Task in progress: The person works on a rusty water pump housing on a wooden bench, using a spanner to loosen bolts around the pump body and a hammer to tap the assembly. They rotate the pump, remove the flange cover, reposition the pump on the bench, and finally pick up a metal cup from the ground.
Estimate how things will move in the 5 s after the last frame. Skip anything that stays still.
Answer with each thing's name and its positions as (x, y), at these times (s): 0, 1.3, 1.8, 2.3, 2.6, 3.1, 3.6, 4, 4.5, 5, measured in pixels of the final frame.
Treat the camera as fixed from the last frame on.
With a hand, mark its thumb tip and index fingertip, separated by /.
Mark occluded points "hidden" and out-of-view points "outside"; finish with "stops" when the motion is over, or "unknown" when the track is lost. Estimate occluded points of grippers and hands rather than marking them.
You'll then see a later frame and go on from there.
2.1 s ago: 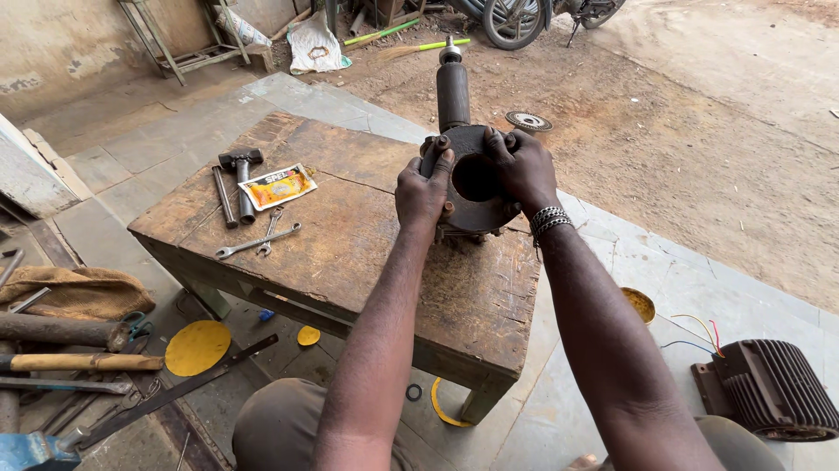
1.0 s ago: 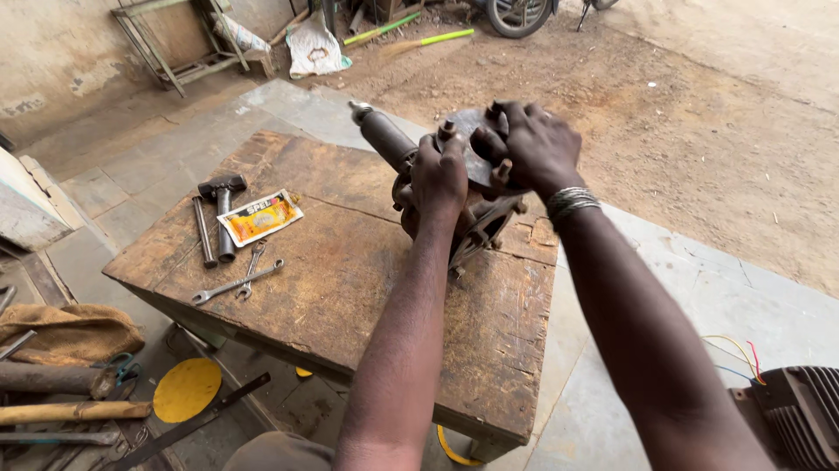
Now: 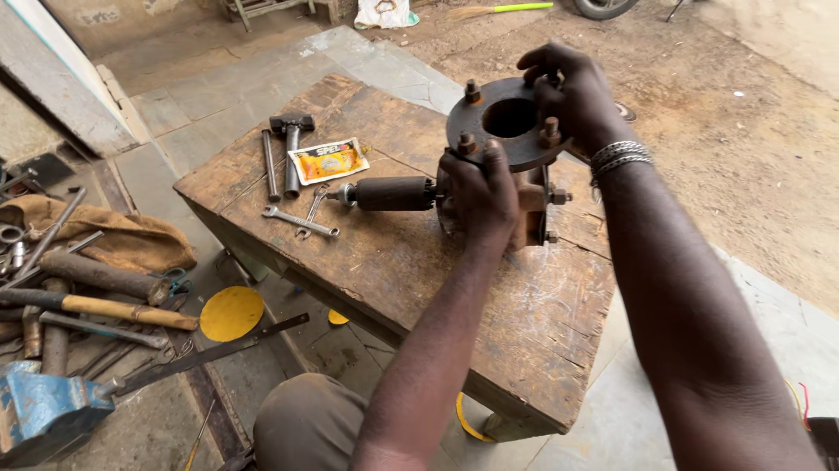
rusty water pump with rotor shaft: (496, 183) (478, 193) (489, 199) (512, 192) (486, 194) (494, 198) (507, 203) (516, 207) (524, 216) (524, 215)
left hand: (492, 144)/(465, 150) (405, 153)/(402, 163) (429, 120)/(451, 124) (388, 94)/(388, 101) (452, 145)/(438, 157) (432, 158)/(390, 135) (393, 154)/(403, 168) (387, 174)/(393, 163) (364, 162)/(386, 160) (379, 163)/(368, 189)
right hand: (541, 83)/(525, 62) (529, 157)/(523, 149) (541, 184)/(534, 167) (538, 171)/(533, 157) (540, 184)/(533, 166) (565, 177)/(549, 163) (592, 180)/(572, 171) (605, 171)/(584, 168) (670, 173)/(620, 190) (629, 178)/(601, 189)

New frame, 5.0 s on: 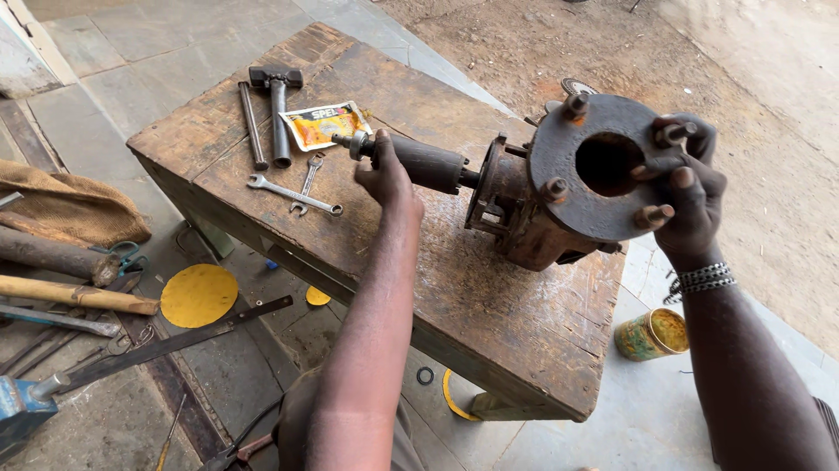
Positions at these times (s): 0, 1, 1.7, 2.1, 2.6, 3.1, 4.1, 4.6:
rusty water pump with rotor shaft: (544, 199) (514, 178) (522, 182) (521, 181) (521, 178) (527, 176) (536, 166) (533, 181)
steel-handled club hammer: (278, 109) (278, 109) (278, 109) (278, 109) (281, 107) (282, 103) (558, 249) (569, 303)
left hand: (379, 130)/(360, 158) (434, 161)/(425, 142) (304, 199)/(297, 189) (319, 180)/(302, 160) (313, 140)/(285, 146) (294, 116)/(296, 129) (530, 329)/(529, 309) (629, 88)/(619, 45)
right hand: (679, 171)/(637, 178) (619, 114)/(586, 114) (628, 114)/(591, 106) (631, 113)/(599, 105) (624, 123)/(598, 115) (635, 123)/(600, 118) (581, 306)/(555, 260) (562, 301)/(552, 291)

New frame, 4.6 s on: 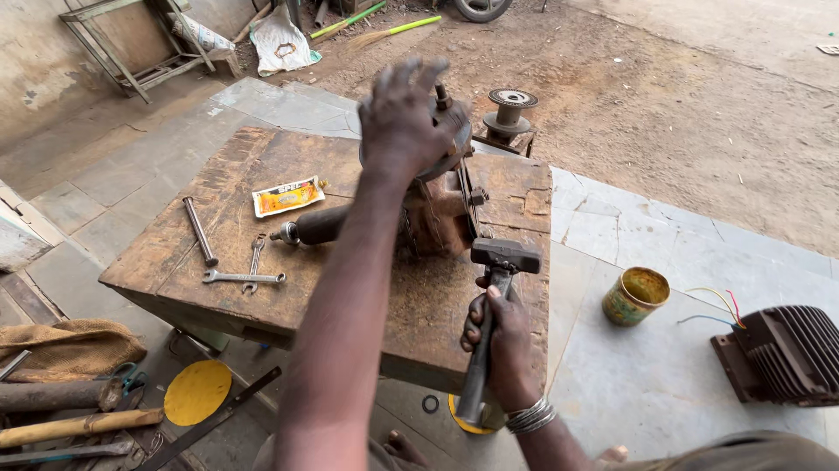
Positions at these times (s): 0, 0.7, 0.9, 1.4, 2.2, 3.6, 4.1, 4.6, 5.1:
rusty water pump with rotor shaft: (422, 203) (416, 204) (419, 204) (420, 208) (410, 237) (393, 250) stops
steel-handled club hammer: (496, 294) (476, 282) (492, 295) (476, 291) (531, 212) (516, 222) (517, 208) (485, 216) (502, 216)
left hand: (462, 106)/(447, 75) (444, 128)/(451, 106) (439, 133)/(451, 103) (434, 142)/(450, 105) (414, 322)/(432, 279) (411, 361)/(429, 318) (408, 361)/(422, 321) stops
right hand: (496, 295)/(488, 289) (478, 281)/(471, 286) (485, 280)/(475, 285) (469, 290)/(461, 289) (523, 220)/(524, 206) (523, 229)/(509, 222) (514, 216)/(502, 211) (480, 223)/(476, 224) (491, 220)/(484, 222)

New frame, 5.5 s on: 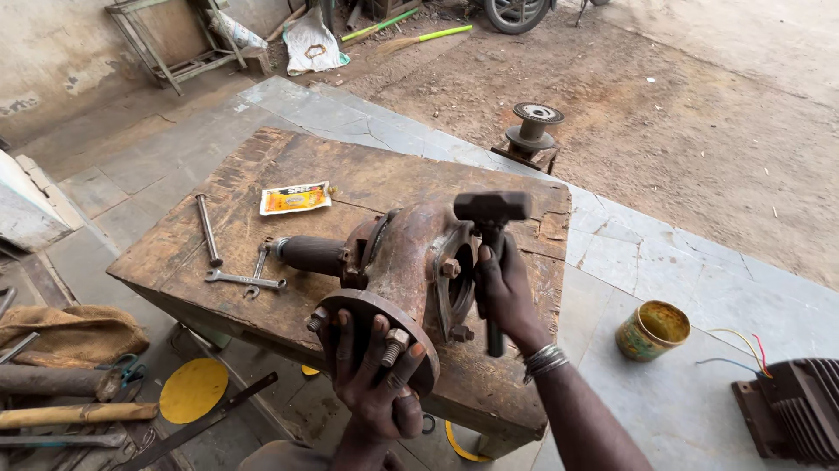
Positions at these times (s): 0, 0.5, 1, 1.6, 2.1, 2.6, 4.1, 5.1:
rusty water pump with rotor shaft: (393, 272) (396, 269) (398, 268) (399, 266) (397, 268) (396, 261) (424, 190) (422, 194)
steel-handled club hammer: (493, 243) (477, 338) (492, 334) (484, 337) (508, 347) (484, 343) (526, 283) (489, 265)
left hand: (399, 385)/(419, 340) (403, 386)/(421, 340) (402, 383)/(418, 336) (400, 384)/(414, 339) (403, 387)/(418, 339) (397, 377)/(411, 328) (460, 92)/(450, 86) (451, 103)/(441, 87)
right hand: (483, 249)/(481, 253) (476, 354)/(469, 331) (488, 350)/(476, 330) (480, 358)/(469, 339) (489, 357)/(481, 325) (480, 358)/(466, 337) (509, 278)/(510, 287) (471, 270)/(482, 269)

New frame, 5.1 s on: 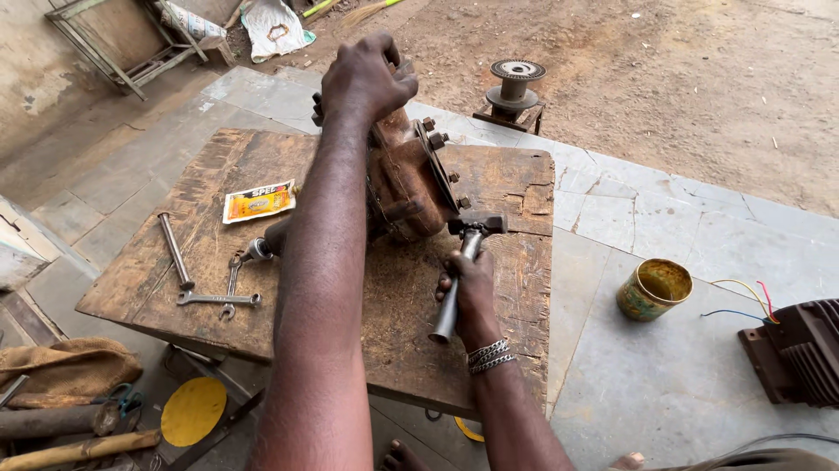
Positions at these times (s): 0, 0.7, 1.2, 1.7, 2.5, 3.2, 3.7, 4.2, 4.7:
rusty water pump with rotor shaft: (393, 181) (409, 188) (401, 182) (401, 182) (401, 182) (397, 187) (390, 196) (385, 197) (377, 205)
steel-handled club hammer: (468, 251) (517, 235) (518, 233) (518, 234) (501, 259) stops
larger steel combination spanner: (219, 300) (219, 300) (219, 300) (223, 302) (370, 254) (383, 257) (383, 256) (382, 268) (377, 276)
left hand: (408, 78)/(394, 62) (441, 92)/(417, 62) (279, 198)/(265, 187) (265, 311)/(264, 292) (390, 241)/(387, 228) (404, 246)/(398, 244) (396, 243)/(400, 251) (391, 279)/(392, 255) (374, 272)/(391, 297)
right hand: (454, 256)/(465, 252) (506, 258)/(514, 226) (484, 290)/(494, 259) (488, 288)/(493, 269) (447, 222)/(458, 185) (347, 116)/(388, 106) (334, 126)/(380, 120) (331, 160)/(375, 129) (325, 186)/(380, 152)

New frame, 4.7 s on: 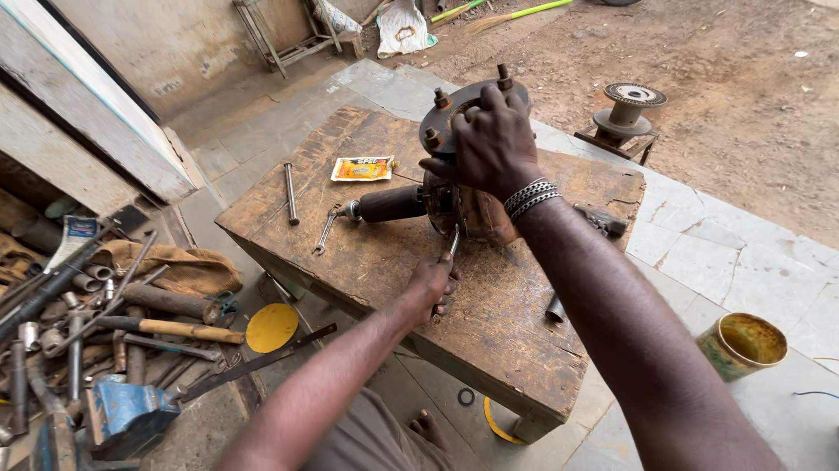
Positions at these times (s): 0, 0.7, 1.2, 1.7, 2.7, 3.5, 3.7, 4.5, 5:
rusty water pump with rotor shaft: (465, 190) (461, 190) (458, 188) (464, 191) (491, 182) (484, 185) (483, 184) (497, 172) (494, 171)
larger steel combination spanner: (451, 253) (446, 255) (445, 254) (444, 253) (452, 234) (455, 232) (450, 227) (451, 197) (447, 194)
left hand: (448, 252)/(458, 278) (439, 259)/(437, 285) (444, 259)/(435, 283) (450, 261)/(446, 285) (462, 256)/(465, 257) (486, 275)/(463, 267) (476, 265)/(453, 254) (474, 240)/(464, 235) (467, 240)/(454, 234)
right hand: (426, 164)/(480, 144) (418, 167)/(458, 149) (414, 174)/(462, 154) (431, 162)/(476, 145) (462, 144)/(488, 106) (447, 138)/(493, 125) (441, 130)/(461, 115) (461, 107)/(507, 100) (458, 106)/(501, 96)

